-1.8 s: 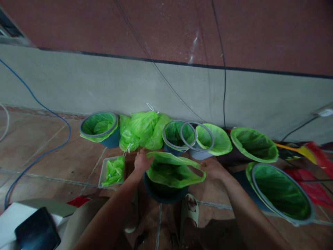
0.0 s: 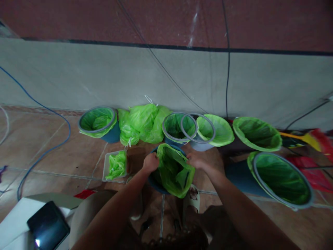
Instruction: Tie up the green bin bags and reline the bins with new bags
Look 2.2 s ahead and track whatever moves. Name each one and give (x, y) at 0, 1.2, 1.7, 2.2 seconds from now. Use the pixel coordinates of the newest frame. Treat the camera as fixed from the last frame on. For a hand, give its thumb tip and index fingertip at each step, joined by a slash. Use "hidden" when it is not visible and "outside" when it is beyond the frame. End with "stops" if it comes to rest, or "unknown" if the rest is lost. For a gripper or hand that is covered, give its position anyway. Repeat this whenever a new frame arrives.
left hand: (156, 158)/(157, 160) (160, 166)/(160, 170) (154, 154)/(151, 157) unknown
right hand: (186, 163)/(187, 165) (187, 158)/(187, 162) (188, 161)/(187, 159) (184, 154)/(186, 157)

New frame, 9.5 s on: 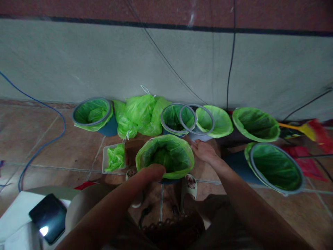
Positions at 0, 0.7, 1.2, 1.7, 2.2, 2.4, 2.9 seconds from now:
left hand: (158, 180)/(161, 181) (172, 176)/(172, 170) (175, 170)/(176, 171) (172, 164)/(175, 167) (173, 161)/(175, 162) (161, 145)/(159, 141) (153, 140)/(153, 141)
right hand: (190, 147)/(191, 146) (190, 144)/(190, 143) (191, 143)/(191, 138) (180, 163)/(174, 161) (178, 160)/(173, 158) (176, 160)/(175, 163) (176, 161)/(176, 165)

